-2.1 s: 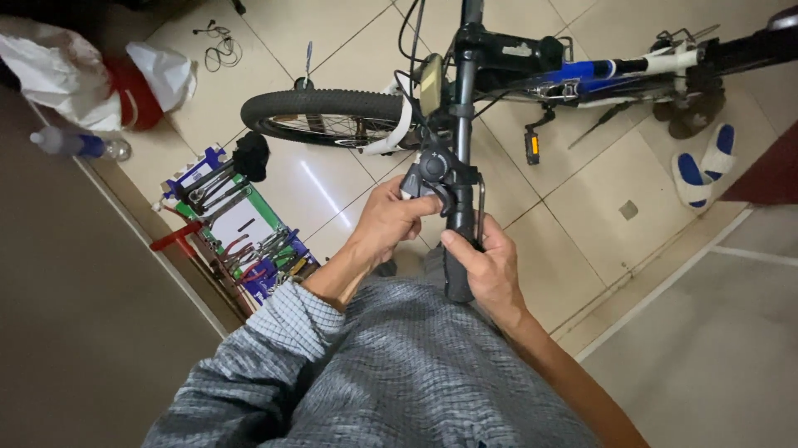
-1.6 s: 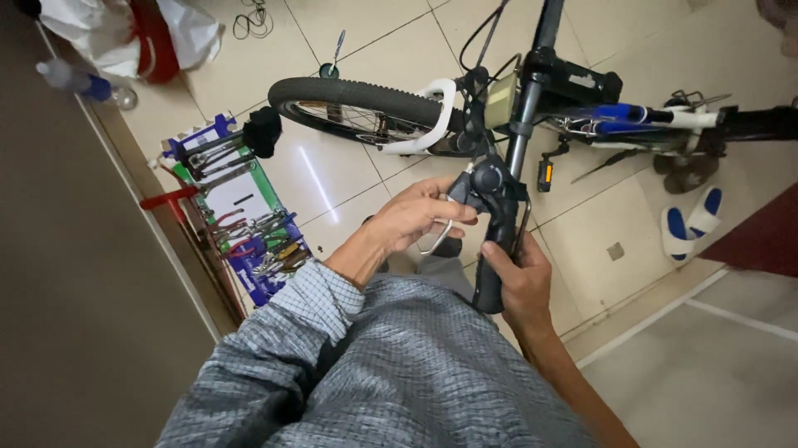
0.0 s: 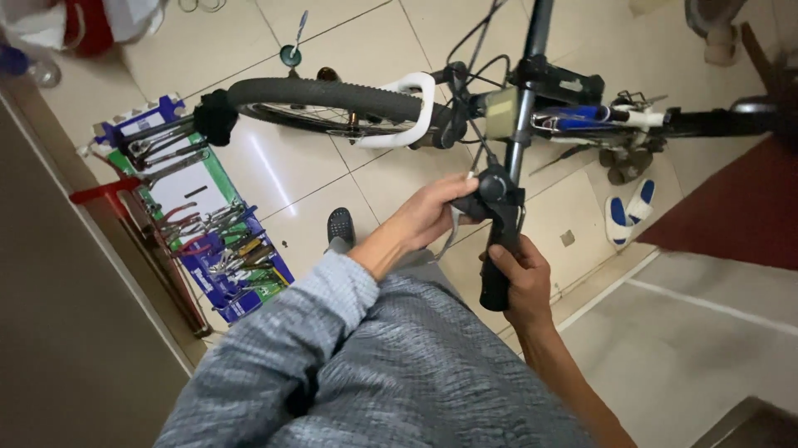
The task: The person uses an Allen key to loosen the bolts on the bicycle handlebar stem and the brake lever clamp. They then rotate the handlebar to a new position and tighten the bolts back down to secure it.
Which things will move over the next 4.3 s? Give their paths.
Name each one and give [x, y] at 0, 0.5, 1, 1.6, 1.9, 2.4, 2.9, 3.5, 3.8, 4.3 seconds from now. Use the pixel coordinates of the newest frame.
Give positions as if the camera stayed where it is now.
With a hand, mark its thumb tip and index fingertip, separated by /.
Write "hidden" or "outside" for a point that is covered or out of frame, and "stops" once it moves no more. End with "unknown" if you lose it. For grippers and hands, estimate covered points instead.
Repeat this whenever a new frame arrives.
blue, white and black bicycle: [579, 116] [614, 115] [621, 118] [617, 120] [623, 121] [628, 117] [626, 112] [622, 104] stops
L-shaped metal Allen key: [520, 224] [530, 225] [553, 248] [505, 248] [508, 248] [514, 254] [505, 249] [546, 255] [536, 267] [535, 261]
left hand: [478, 186]/[485, 183] [495, 230]/[487, 209] [487, 227]/[487, 212] [483, 232]/[486, 214] [504, 245]/[491, 217] [514, 241]/[493, 218] [514, 235]/[494, 219] [500, 224]/[496, 210] [494, 226]/[490, 216] [496, 223]/[488, 216]
right hand: [492, 247]/[496, 239] [509, 242]/[506, 232] [560, 268]/[552, 257] [516, 261]/[514, 251] [519, 257]/[515, 246] [512, 259]/[515, 246] [502, 260]/[507, 243] [518, 262]/[545, 243] [510, 266]/[527, 251] [509, 265]/[525, 246]

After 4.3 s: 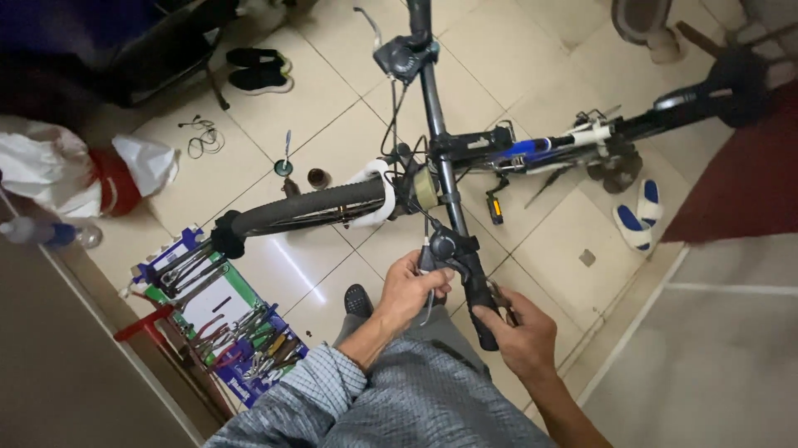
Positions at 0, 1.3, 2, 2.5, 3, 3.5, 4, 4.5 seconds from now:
blue, white and black bicycle: [524, 148] [532, 156] [528, 135] [524, 139] [521, 140] [514, 140] [507, 147] [496, 150]
L-shaped metal Allen key: [501, 300] [544, 128] [458, 22] [443, 20] [443, 22] [440, 14] [427, 13] [411, 7]
left hand: [452, 274]/[444, 270] [501, 311]/[409, 275] [468, 281]/[394, 269] [448, 268]/[413, 276] [449, 270]/[411, 277] [456, 267]/[397, 277] [463, 244]/[418, 285] [447, 276]/[427, 287]
right hand: [477, 309]/[490, 288] [567, 114]/[537, 92] [456, 39]/outside [430, 24]/[388, 18] [437, 32]/[375, 14] [430, 26]/[368, 13] [420, 20]/[361, 14] [409, 10]/[357, 5]

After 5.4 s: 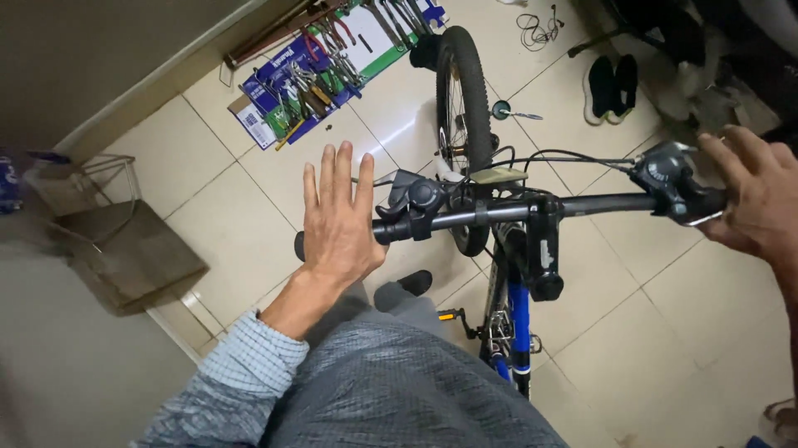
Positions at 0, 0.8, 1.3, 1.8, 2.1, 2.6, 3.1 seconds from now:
blue, white and black bicycle: [519, 317] [533, 329] [525, 331] [528, 347] [527, 351] [528, 357] [528, 370]
L-shaped metal Allen key: [704, 219] [640, 299] [469, 381] [422, 427] outside outside outside
left hand: [367, 237]/[367, 157] [395, 238]/[366, 170] [372, 256]/[372, 183] [373, 279]/[379, 199] [348, 305]/[353, 217] [355, 325]/[359, 266] [361, 350]/[362, 280]
right hand: [688, 224]/[701, 137] [634, 293]/[642, 287] [467, 382]/[444, 390] [413, 425]/[399, 426] outside/[414, 446] outside outside

